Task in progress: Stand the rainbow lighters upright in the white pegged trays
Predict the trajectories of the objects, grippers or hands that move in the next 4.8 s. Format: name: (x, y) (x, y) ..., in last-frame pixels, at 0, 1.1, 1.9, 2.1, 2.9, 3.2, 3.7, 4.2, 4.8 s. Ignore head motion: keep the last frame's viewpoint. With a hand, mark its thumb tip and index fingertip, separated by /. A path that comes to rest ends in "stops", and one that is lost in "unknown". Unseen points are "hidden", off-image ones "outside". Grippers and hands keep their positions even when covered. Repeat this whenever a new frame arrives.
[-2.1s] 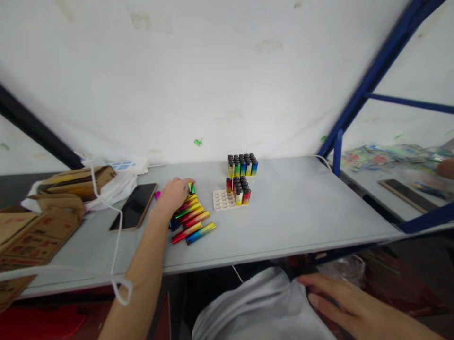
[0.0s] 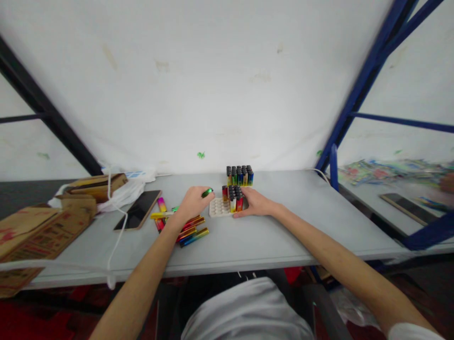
green-yellow lighter: (206, 193) (219, 199) (225, 195) stops
green-yellow lighter: hidden (177, 208) (177, 208) (177, 208) (186, 203) (197, 186) (208, 187) (210, 190) (208, 191)
left hand: (214, 193)/(205, 201) (224, 191)/(222, 192) (227, 193)/(226, 196) (226, 196)/(220, 202) (185, 207)/(184, 206) (200, 189)/(197, 189) (218, 182)/(214, 190) (220, 187)/(211, 199) (220, 188)/(210, 199)

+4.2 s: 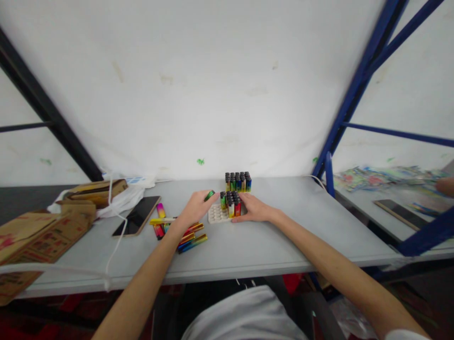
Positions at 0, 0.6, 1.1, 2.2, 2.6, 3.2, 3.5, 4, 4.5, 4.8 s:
green-yellow lighter: (209, 195) (208, 197) (217, 198) (224, 201) stops
bronze-gold lighter: (160, 221) (160, 221) (160, 221) (160, 221) (160, 221) (166, 215) (169, 212) (203, 188) (203, 193) (205, 196)
left hand: (220, 193)/(210, 204) (219, 194)/(209, 205) (223, 199)/(218, 201) (228, 205)/(221, 204) (229, 206)/(227, 194) (171, 221)/(174, 213) (185, 208)/(182, 206) (206, 178)/(209, 193) (205, 184)/(207, 196) (208, 190)/(208, 197)

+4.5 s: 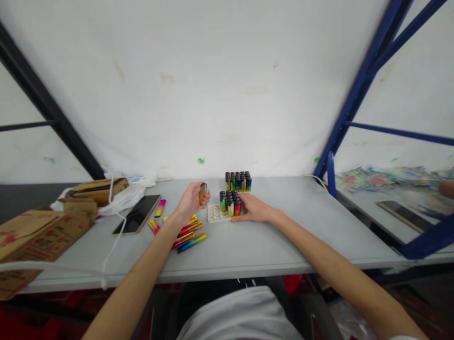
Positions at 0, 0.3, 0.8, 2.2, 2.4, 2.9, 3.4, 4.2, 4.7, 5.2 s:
bronze-gold lighter: (202, 193) (204, 196) (210, 197) (223, 205) stops
magenta-yellow lighter: (160, 208) (160, 208) (160, 208) (160, 208) (160, 208) (160, 208) (166, 199) (210, 181) (206, 191) (205, 191)
left hand: (204, 184)/(206, 196) (207, 189)/(207, 197) (216, 187)/(216, 194) (225, 204)/(223, 202) (225, 205)/(223, 203) (221, 195)/(220, 192) (168, 205)/(168, 202) (218, 180)/(214, 179) (209, 183)/(207, 197) (209, 182)/(210, 195)

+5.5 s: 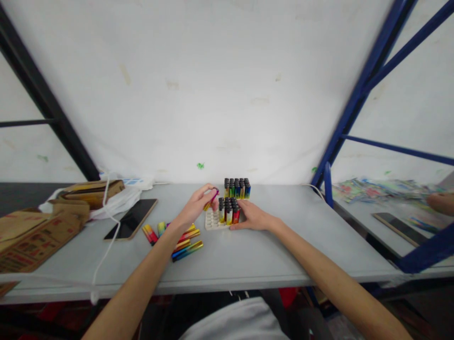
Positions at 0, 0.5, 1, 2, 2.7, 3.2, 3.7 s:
magenta-yellow lighter: (211, 199) (222, 216) (227, 216) stops
red-yellow lighter: (150, 234) (150, 234) (150, 234) (163, 211) (164, 216) (163, 217) (160, 196)
blue-yellow lighter: (187, 251) (187, 251) (187, 251) (197, 225) (200, 226) stops
left hand: (219, 192)/(217, 197) (227, 216)/(226, 214) (221, 219)/(224, 203) (194, 222)/(197, 211) (163, 207)/(165, 204) (158, 220)/(164, 218) (159, 209)/(158, 199)

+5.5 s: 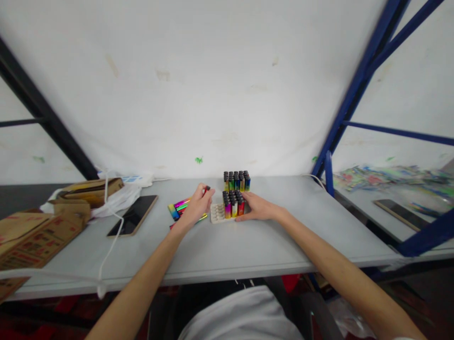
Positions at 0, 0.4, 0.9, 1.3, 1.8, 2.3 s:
red-yellow lighter: (205, 191) (208, 192) (213, 195) (219, 201) stops
left hand: (218, 189)/(210, 194) (218, 190)/(210, 193) (220, 192)/(216, 195) (224, 201)/(223, 201) (221, 202)/(221, 200) (220, 204)/(221, 189)

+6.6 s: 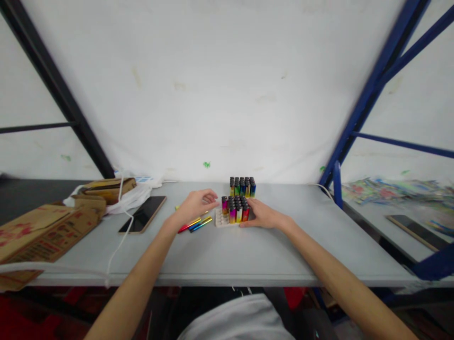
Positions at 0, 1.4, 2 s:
red-yellow lighter: hidden (196, 186) (213, 195)
left hand: (219, 205)/(217, 202) (198, 174)/(199, 180) (216, 185)/(214, 201)

